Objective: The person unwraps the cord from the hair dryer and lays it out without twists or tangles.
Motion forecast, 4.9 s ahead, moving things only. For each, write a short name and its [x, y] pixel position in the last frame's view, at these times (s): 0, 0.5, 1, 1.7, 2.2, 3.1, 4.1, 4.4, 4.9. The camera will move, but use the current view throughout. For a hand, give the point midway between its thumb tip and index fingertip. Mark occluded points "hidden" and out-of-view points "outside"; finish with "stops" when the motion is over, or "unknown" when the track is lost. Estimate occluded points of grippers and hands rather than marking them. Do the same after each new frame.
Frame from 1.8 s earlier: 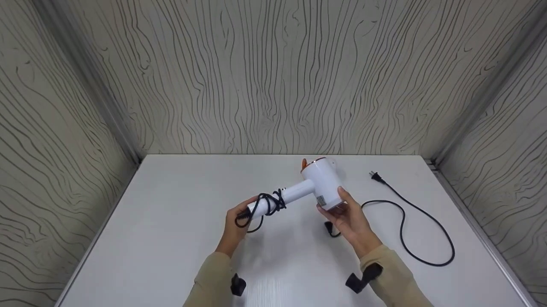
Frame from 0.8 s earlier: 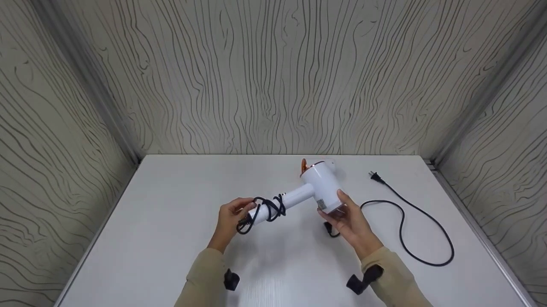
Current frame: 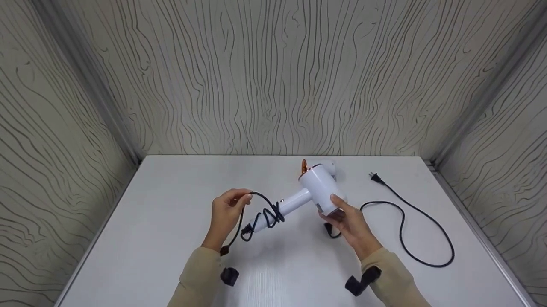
white hair dryer with black cord: [308, 194] [313, 186] [322, 178] [327, 175] [324, 177] [320, 179] [316, 186] [317, 187] [321, 189]
left hand: [259, 202] [269, 210] [283, 230] [286, 249] [280, 251] [282, 244] [281, 217] [279, 213] [260, 204]
right hand: [339, 203] [342, 200] [350, 194] [358, 193] [356, 191] [352, 193] [349, 198] stops

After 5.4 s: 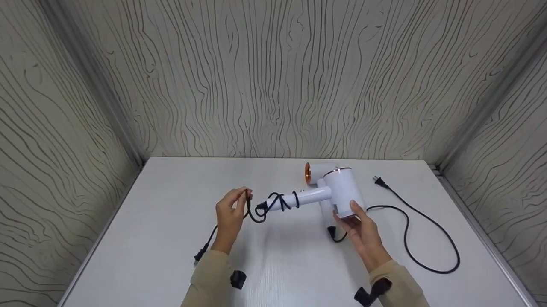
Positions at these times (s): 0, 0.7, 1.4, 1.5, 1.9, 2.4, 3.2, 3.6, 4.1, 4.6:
white hair dryer with black cord: [328, 194] [342, 180] [344, 179] [344, 180] [346, 180] [353, 173] [354, 177] stops
left hand: [257, 199] [292, 238] [295, 258] [294, 258] [282, 254] [273, 230] [257, 206] [263, 226] [266, 246] [262, 247]
right hand: [358, 209] [369, 201] [371, 199] [371, 199] [373, 199] [379, 194] [381, 198] stops

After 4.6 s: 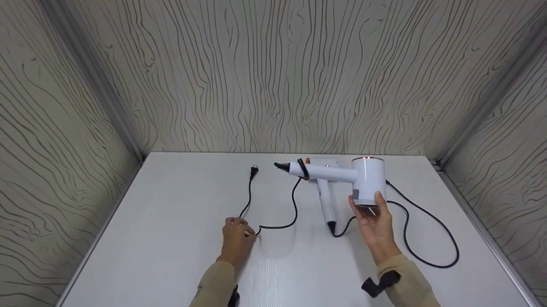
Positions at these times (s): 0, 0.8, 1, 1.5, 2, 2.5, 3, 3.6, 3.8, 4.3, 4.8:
white hair dryer with black cord: [353, 177] [353, 178] [352, 178] [351, 180] [349, 182] [348, 184] [349, 186] [352, 190] [352, 190] [352, 188] [353, 181]
left hand: [262, 241] [265, 228] [272, 222] [287, 208] [295, 202] [299, 202] [291, 201] [283, 195] [282, 195] [289, 199] [302, 212]
right hand: [381, 196] [381, 198] [381, 198] [381, 199] [380, 201] [380, 203] [382, 203] [384, 206] [384, 206] [379, 207] [379, 202]

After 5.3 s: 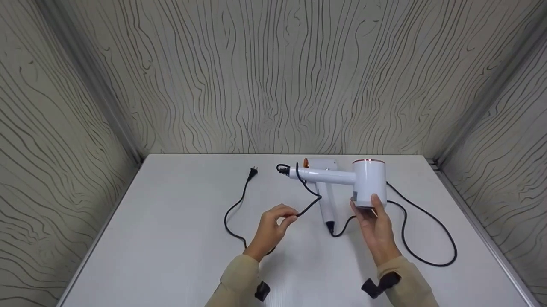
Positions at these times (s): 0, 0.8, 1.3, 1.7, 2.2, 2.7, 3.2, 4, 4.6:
left hand: [306, 223] [306, 234] [303, 236] [298, 235] [296, 233] [294, 230] [292, 217] [285, 195] [289, 196]

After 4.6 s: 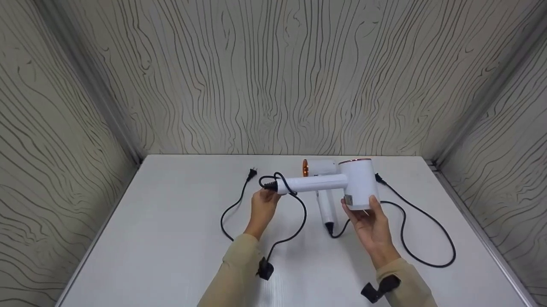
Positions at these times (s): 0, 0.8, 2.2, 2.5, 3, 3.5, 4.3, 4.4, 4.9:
left hand: [289, 197] [284, 195] [272, 186] [271, 186] [273, 187] [276, 190] [291, 211] [293, 213] [294, 220]

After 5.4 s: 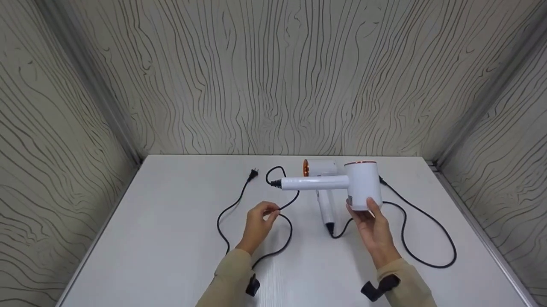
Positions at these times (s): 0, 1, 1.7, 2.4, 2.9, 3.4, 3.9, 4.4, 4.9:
white hair dryer with black cord: [346, 182] [342, 184] [340, 187] [338, 188] [337, 191] [333, 192] [328, 194] [319, 197] [316, 198]
left hand: [286, 217] [272, 223] [246, 234] [235, 247] [223, 244] [208, 245] [194, 248] [177, 251] [189, 240]
right hand: [374, 202] [370, 204] [368, 205] [366, 206] [364, 209] [361, 209] [353, 210] [344, 215] [342, 214]

